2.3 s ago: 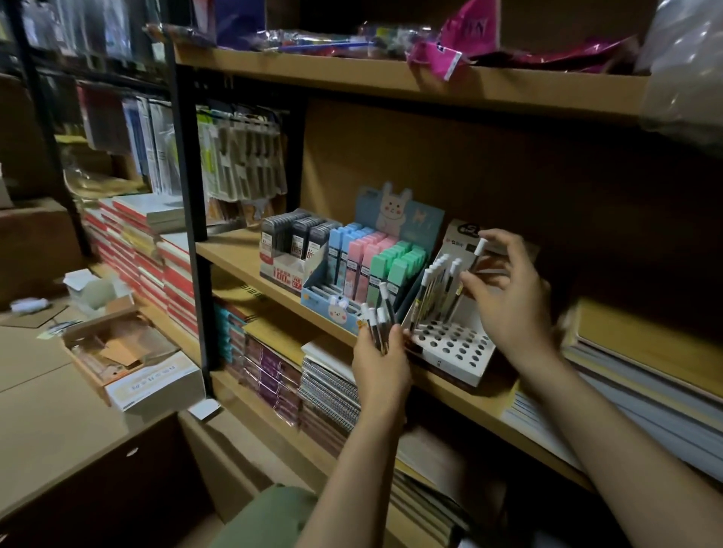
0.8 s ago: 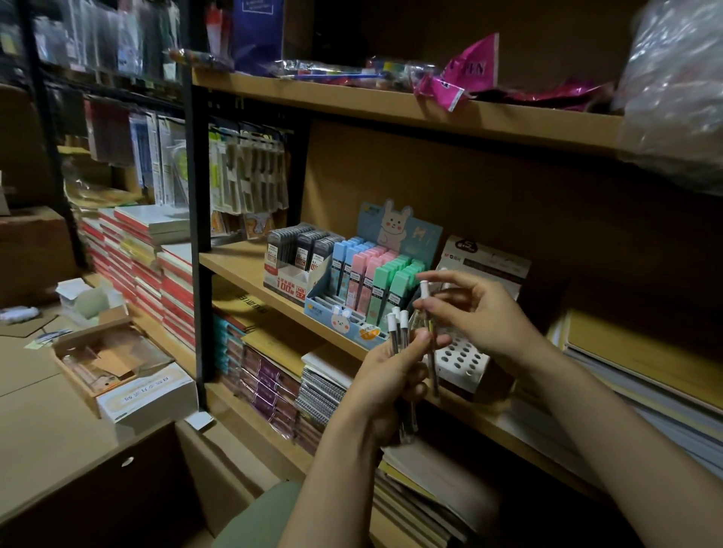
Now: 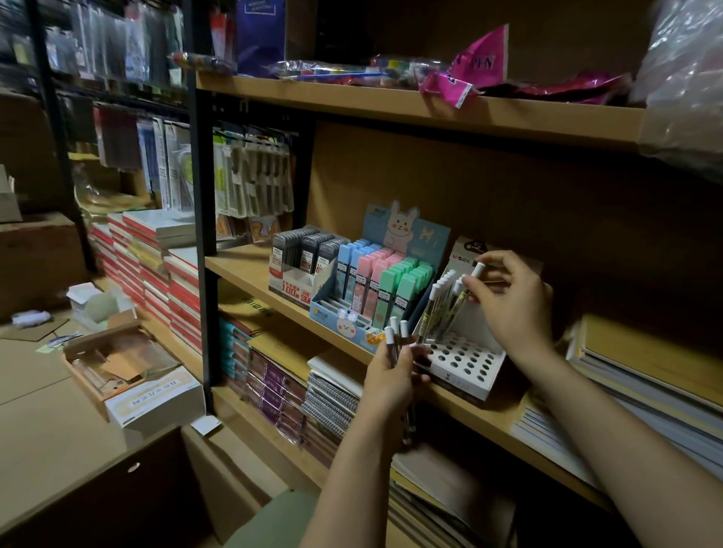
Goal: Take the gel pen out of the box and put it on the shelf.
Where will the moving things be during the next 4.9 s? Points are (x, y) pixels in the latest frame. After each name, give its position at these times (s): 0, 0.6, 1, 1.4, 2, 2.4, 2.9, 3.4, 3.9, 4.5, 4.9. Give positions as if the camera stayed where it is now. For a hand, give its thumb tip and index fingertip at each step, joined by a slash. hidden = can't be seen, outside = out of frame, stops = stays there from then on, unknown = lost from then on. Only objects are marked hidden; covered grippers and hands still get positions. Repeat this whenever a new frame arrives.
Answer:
bunch of white-capped gel pens: (401, 373) (401, 374) (418, 372) (417, 378) (402, 370) (403, 363) (401, 363) (419, 367) (410, 365) (390, 356) (394, 347)
white-capped gel pen: (459, 302) (444, 315) hidden hidden hidden hidden hidden hidden hidden hidden hidden
white-capped gel pen: hidden hidden (431, 367) (442, 334) (461, 302) (457, 306) (442, 318) hidden hidden hidden hidden
white-capped gel pen: hidden hidden hidden hidden hidden hidden hidden (428, 338) (431, 330) (449, 314) (437, 323)
left hand: (407, 347)/(420, 342) (410, 348)/(423, 347) (432, 340)/(448, 335) (436, 347)/(445, 340) (415, 354)/(413, 336) (413, 355)/(429, 341) (413, 355)/(412, 342) (434, 344)/(449, 341) (426, 342)/(436, 330) (391, 345)/(412, 344) (398, 348)/(413, 337)
right hand: (463, 279)/(473, 259) (448, 298)/(449, 277) (422, 320)/(420, 294) (447, 301)/(447, 276) (468, 281)/(479, 255) (463, 288)/(472, 263) (444, 306)/(444, 279) (433, 302)/(440, 267) (433, 309)/(434, 280) (457, 292)/(462, 266) (438, 308)/(436, 279)

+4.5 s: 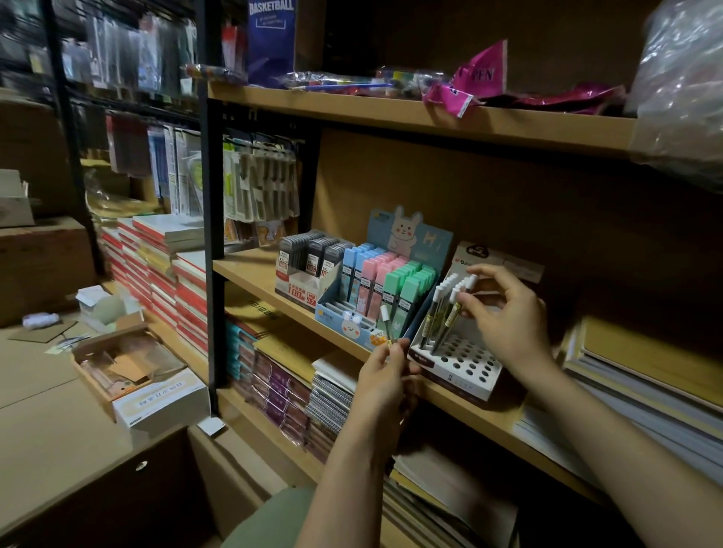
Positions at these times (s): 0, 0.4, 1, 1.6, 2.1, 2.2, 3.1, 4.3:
white-capped gel pen: (452, 315) (440, 324) hidden hidden hidden hidden hidden hidden
white-capped gel pen: hidden hidden (436, 332) (478, 300) (475, 303) (471, 306) (469, 312) hidden
left hand: (395, 345)/(415, 345) (402, 349)/(417, 337) (436, 344)/(450, 334) (451, 350)/(412, 322) (459, 359)/(414, 319) (459, 359)/(412, 319) (461, 356)/(421, 317) outside
right hand: (459, 294)/(464, 268) (441, 310)/(439, 282) (436, 307)/(435, 282) (480, 284)/(483, 264) (478, 284)/(480, 268) (476, 281)/(479, 262) (486, 306)/(483, 262) outside

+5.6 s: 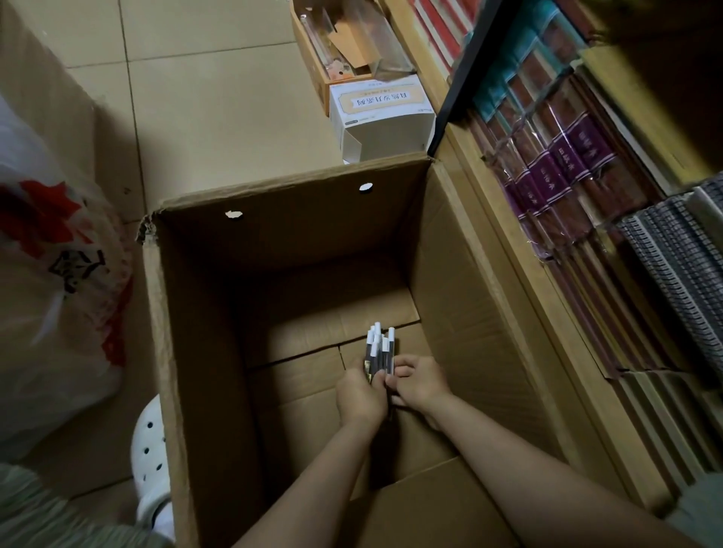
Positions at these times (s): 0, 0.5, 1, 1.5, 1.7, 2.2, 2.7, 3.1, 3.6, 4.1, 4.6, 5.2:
second bunch of white-capped gel pens: (381, 364) (382, 313) hidden hidden hidden hidden hidden hidden hidden hidden hidden hidden
left hand: (378, 369)/(374, 356) (395, 305)/(402, 294) unknown
right hand: (387, 381)/(381, 369) (403, 312)/(408, 287) unknown

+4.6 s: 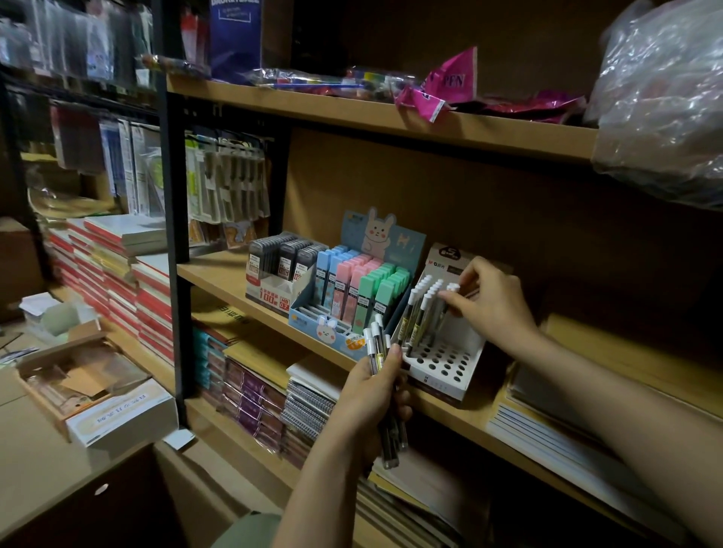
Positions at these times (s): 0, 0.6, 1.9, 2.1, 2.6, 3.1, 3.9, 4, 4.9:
second bunch of white-capped gel pens: (385, 391) (395, 385) (401, 388) (382, 387) (382, 397) (381, 388) stops
white-capped gel pen: hidden hidden (429, 377) (437, 358) (452, 308) (449, 306) hidden hidden hidden
white-capped gel pen: hidden hidden (440, 346) (453, 326) (476, 289) (471, 286) (465, 292) (459, 294) (438, 317)
left hand: (402, 345)/(407, 365) (419, 347)/(420, 349) (421, 355)/(434, 354) (402, 357)/(408, 358) (385, 348)/(404, 375) (390, 350)/(401, 358) (396, 349)/(398, 350) (395, 350)/(399, 349) (395, 351)/(397, 356)
right hand: (440, 290)/(456, 283) (419, 300)/(417, 298) (421, 328)/(417, 316) (441, 313)/(434, 300) (462, 276)/(459, 267) (458, 277)/(456, 266) (451, 286)/(469, 234) (450, 287)/(463, 246) (450, 294)/(449, 278)

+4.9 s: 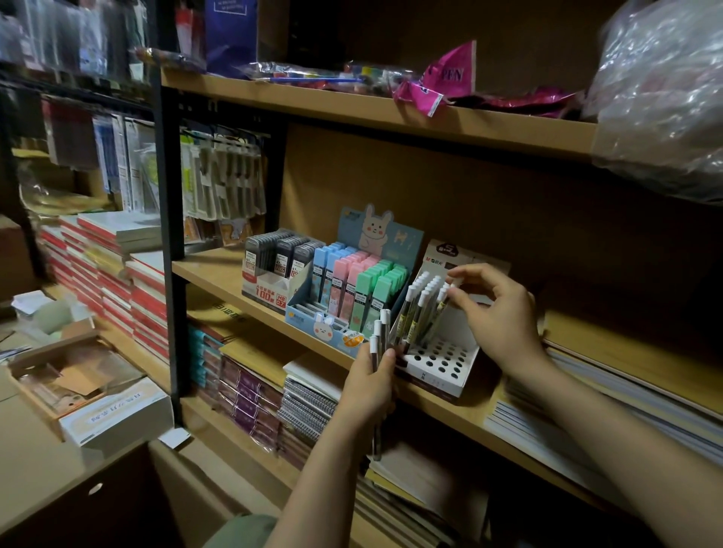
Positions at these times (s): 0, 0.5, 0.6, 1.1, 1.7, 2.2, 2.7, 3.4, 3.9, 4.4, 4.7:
second bunch of white-capped gel pens: (378, 382) (378, 382) (377, 382) (376, 382) (375, 385) (389, 373) (368, 376) (374, 383) (382, 382) (380, 383) (399, 388)
white-capped gel pen: hidden hidden hidden hidden hidden (405, 339) (423, 318) (432, 319) (428, 320) (427, 322) hidden
white-capped gel pen: hidden hidden hidden hidden hidden hidden hidden hidden (394, 347) (394, 344) (420, 342)
left hand: (392, 348)/(395, 353) (392, 348)/(393, 355) (391, 348)/(396, 353) (392, 349)/(400, 351) (388, 353)/(401, 356) (407, 331)/(427, 332) (385, 340)/(396, 342) (390, 354)/(406, 352) (401, 349)/(414, 339) (400, 350)/(415, 339) (428, 353)/(438, 359)
right hand: (448, 290)/(447, 274) (449, 295)/(447, 274) (438, 295)/(440, 275) (439, 306)/(439, 289) (434, 293)/(434, 290) (405, 301)/(403, 279) (432, 290)/(429, 261) (440, 300)/(438, 277) (437, 313)/(441, 286) (432, 296)/(432, 294) (423, 305)/(425, 278)

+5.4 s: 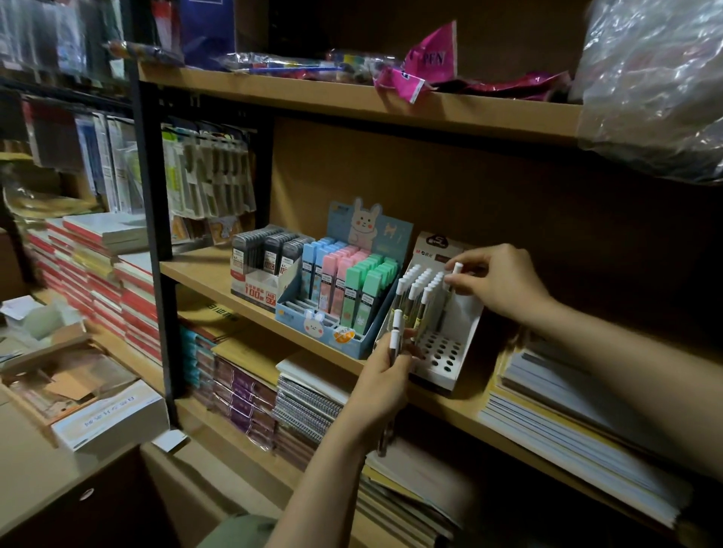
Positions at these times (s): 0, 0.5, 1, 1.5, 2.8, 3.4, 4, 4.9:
second bunch of white-capped gel pens: (389, 382) (384, 385) (400, 385) (405, 390) (392, 386) (390, 387) (396, 383) (398, 380)
white-capped gel pen: hidden hidden hidden (435, 345) (450, 295) (440, 310) hidden hidden
white-capped gel pen: hidden hidden hidden hidden hidden hidden (438, 315) (455, 303)
left hand: (411, 353)/(425, 341) (407, 354)/(423, 347) (426, 347)/(448, 344) (433, 342)/(454, 350) (413, 349)/(427, 331) (413, 350)/(425, 333) (418, 344)/(434, 332) (416, 353)/(430, 341)
right hand: (445, 276)/(446, 263) (443, 271)/(449, 269) (449, 280)/(451, 265) (432, 305)/(430, 282) (464, 268)/(451, 256) (449, 286)/(438, 270) (441, 282)/(436, 270) (460, 277)/(464, 268)

